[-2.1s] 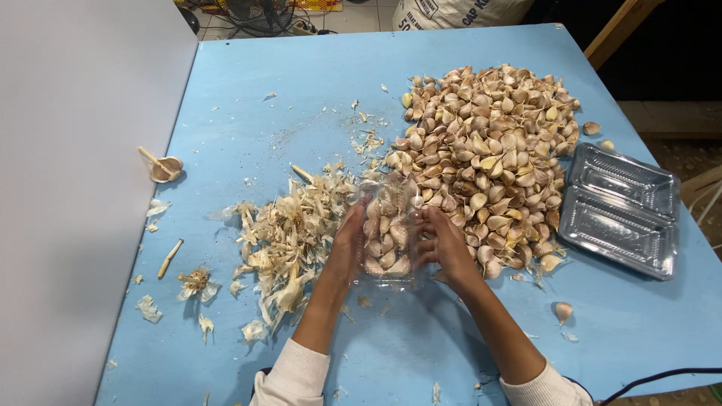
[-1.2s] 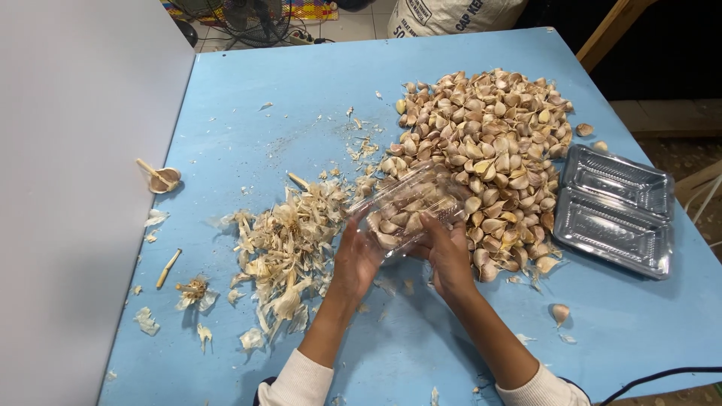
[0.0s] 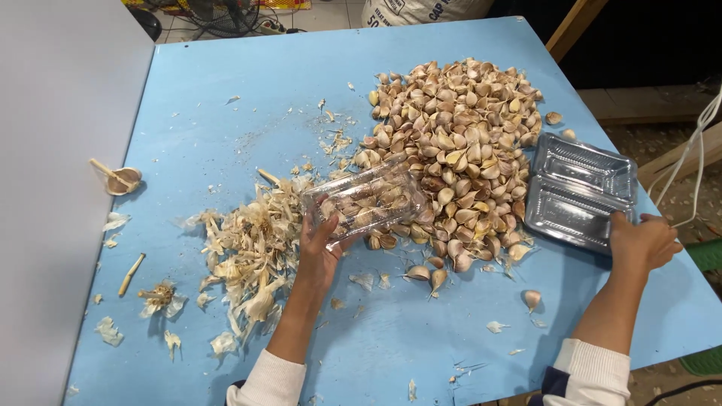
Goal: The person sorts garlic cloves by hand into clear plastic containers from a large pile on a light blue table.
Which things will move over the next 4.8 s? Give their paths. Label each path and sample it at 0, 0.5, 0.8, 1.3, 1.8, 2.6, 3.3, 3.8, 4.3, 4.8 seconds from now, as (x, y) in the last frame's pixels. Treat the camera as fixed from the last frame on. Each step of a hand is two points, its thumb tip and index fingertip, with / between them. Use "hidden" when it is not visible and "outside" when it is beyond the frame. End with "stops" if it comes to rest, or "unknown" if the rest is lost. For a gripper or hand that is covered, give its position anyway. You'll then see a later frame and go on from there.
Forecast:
clear plastic container filled with garlic: (363, 203) (364, 202) (364, 200) (364, 202) (368, 201) (369, 203) (370, 203) (372, 209) (383, 233) (408, 283)
open clear plastic clamshell container: (582, 192) (581, 192) (581, 191) (579, 191) (582, 192) (592, 192) (617, 187) (599, 195) (487, 282) (441, 315)
left hand: (337, 219)/(327, 197) (336, 219)/(327, 197) (336, 219)/(327, 196) (337, 218)/(326, 194) (338, 218)/(328, 195) (339, 219)/(329, 195) (339, 220)/(329, 196) (340, 222)/(326, 200) (358, 234)/(354, 201) (370, 253)/(375, 235)
right hand: (619, 215)/(644, 218) (628, 213)/(646, 217) (636, 221)/(644, 213) (625, 211)/(643, 215) (630, 209)/(638, 221) (642, 219)/(640, 226) (688, 209)/(683, 214) (676, 191)/(676, 198) (510, 199)/(507, 200) (427, 242)/(425, 234)

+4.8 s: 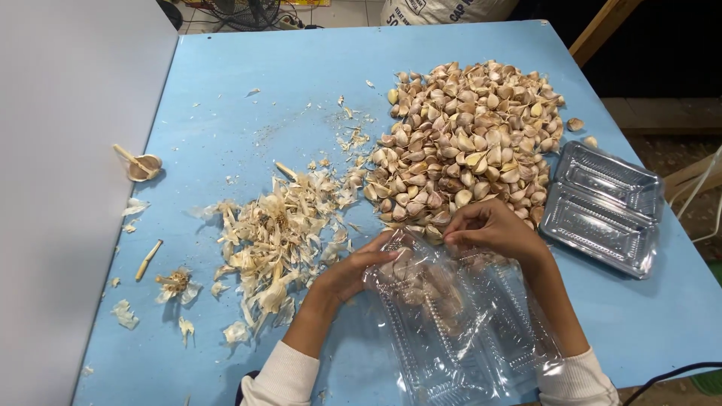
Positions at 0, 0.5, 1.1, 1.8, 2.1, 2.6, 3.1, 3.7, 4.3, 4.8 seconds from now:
clear plastic container filled with garlic: (423, 284) (421, 327) (415, 330) (412, 315) (401, 314) (354, 302) stops
open clear plastic clamshell container: (465, 318) (465, 333) (468, 334) (470, 332) (462, 333) (441, 321) (411, 285) (406, 294) (374, 276) (373, 272)
left hand: (385, 253)/(390, 234) (391, 266)/(408, 273) (402, 284)/(409, 258) (382, 277)/(388, 267) (369, 292)/(371, 274) (395, 282)/(397, 278) (371, 259)/(377, 245) (367, 255)/(366, 259) (334, 254)/(334, 244) (327, 264)/(345, 215)
right hand: (444, 244)/(443, 236) (436, 262)/(435, 254) (437, 266)/(429, 246) (451, 250)/(449, 242) (437, 257)/(434, 250) (414, 231)/(410, 228) (484, 231)/(484, 275) (468, 297)/(459, 295) (423, 271)/(412, 272) (426, 295)/(429, 269)

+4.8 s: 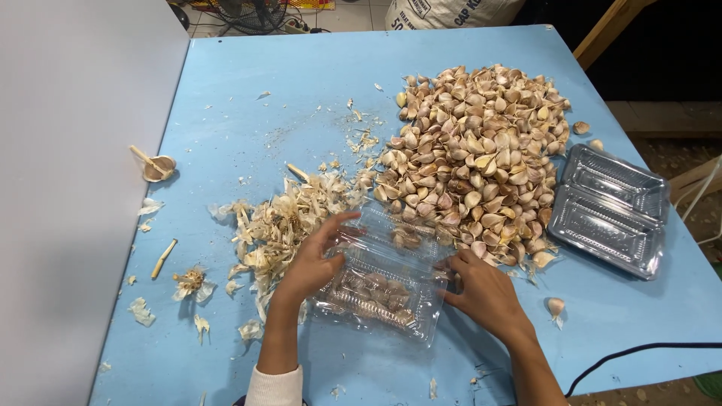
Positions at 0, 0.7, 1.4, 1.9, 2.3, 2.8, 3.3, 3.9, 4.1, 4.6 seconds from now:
open clear plastic clamshell container: (386, 271) (378, 242) stops
pinkish garlic clove: hidden (408, 251) (355, 265) stops
tan striped garlic clove: hidden hidden hidden hidden hidden hidden (486, 262) (413, 255) (402, 257) (379, 262)
left hand: (340, 263)/(359, 215) (342, 235)/(352, 216) (334, 242)/(353, 212) (328, 242)/(345, 213) (330, 240)/(345, 210) (331, 240)/(347, 210) (348, 247)/(346, 210) (349, 240)/(347, 210) (354, 235)/(350, 211) (349, 241)/(349, 210)
right hand: (436, 294)/(439, 269) (406, 266)/(408, 244) (367, 267)/(364, 258) (474, 249)/(487, 253) (467, 271)/(488, 261) (474, 278)/(482, 266) (478, 277)/(485, 263) (410, 269)/(407, 249) (391, 277)/(379, 265) (392, 271)/(381, 262)

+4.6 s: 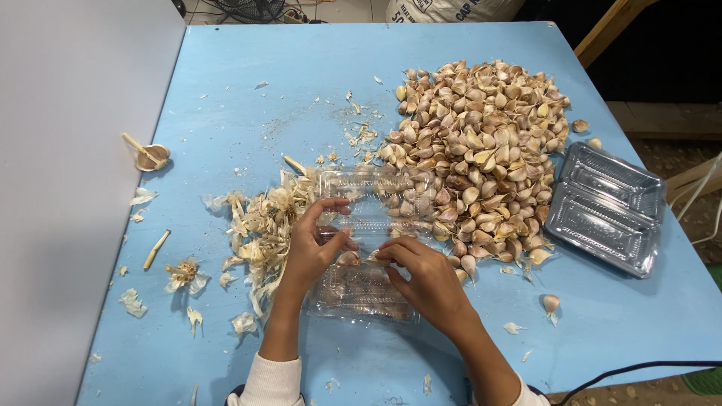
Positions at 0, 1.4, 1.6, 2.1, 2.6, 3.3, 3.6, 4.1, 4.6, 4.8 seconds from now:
slim yellowish garlic clove: hidden hidden hidden (449, 220) (410, 252) (406, 254) (395, 252) (369, 262) (347, 270) (348, 271)
right hand: (388, 267)/(377, 257) (458, 230)/(447, 214) (450, 230)/(447, 213) (443, 227)/(454, 209) (416, 261)/(406, 241) (412, 261)/(407, 256) (405, 257)/(400, 253) (358, 274)/(369, 278) (357, 270)/(365, 271) (356, 273)/(365, 270)

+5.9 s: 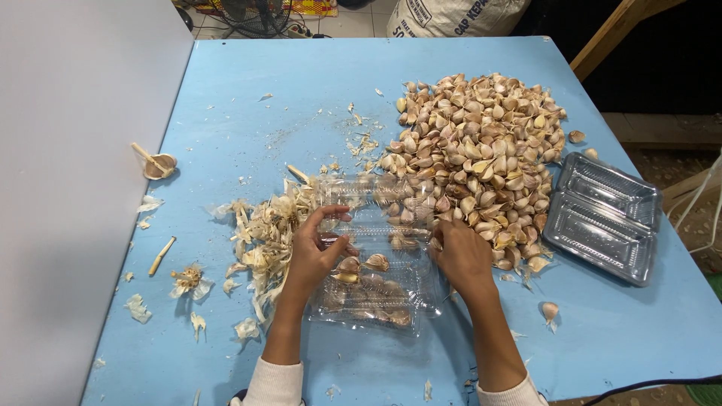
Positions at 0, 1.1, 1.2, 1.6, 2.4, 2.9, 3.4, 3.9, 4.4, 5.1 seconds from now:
small yellow garlic clove: hidden hidden hidden hidden hidden hidden hidden hidden (443, 229) (338, 299)
right hand: (434, 248)/(438, 241) (362, 299)/(357, 298) (366, 293)/(361, 290) (357, 301)/(359, 303) (354, 303)/(344, 290) (474, 222)/(472, 220) (436, 249)/(439, 236) (439, 256)/(437, 246) (442, 241)/(440, 222) (349, 301)/(344, 297)

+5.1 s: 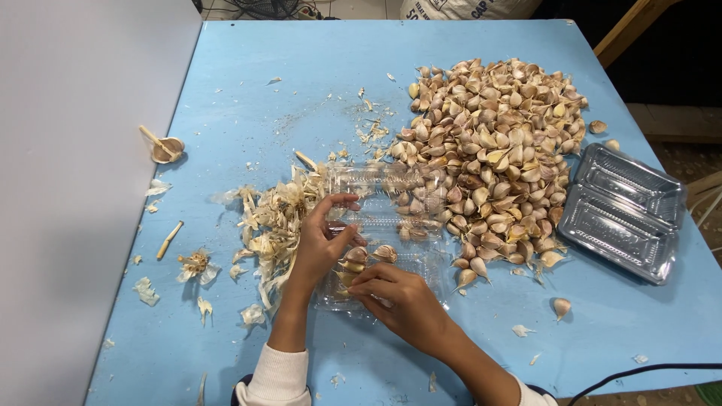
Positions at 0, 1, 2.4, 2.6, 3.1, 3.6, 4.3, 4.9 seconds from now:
pointed beige garlic clove: hidden hidden hidden hidden hidden (447, 231) (379, 268) (380, 271)
right hand: (356, 295)/(351, 291) (462, 230)/(459, 225) (472, 217)/(471, 208) (458, 219)/(468, 202) (452, 219)/(469, 206) (437, 234)/(452, 220) (390, 277)/(387, 270) (424, 238)/(423, 231)

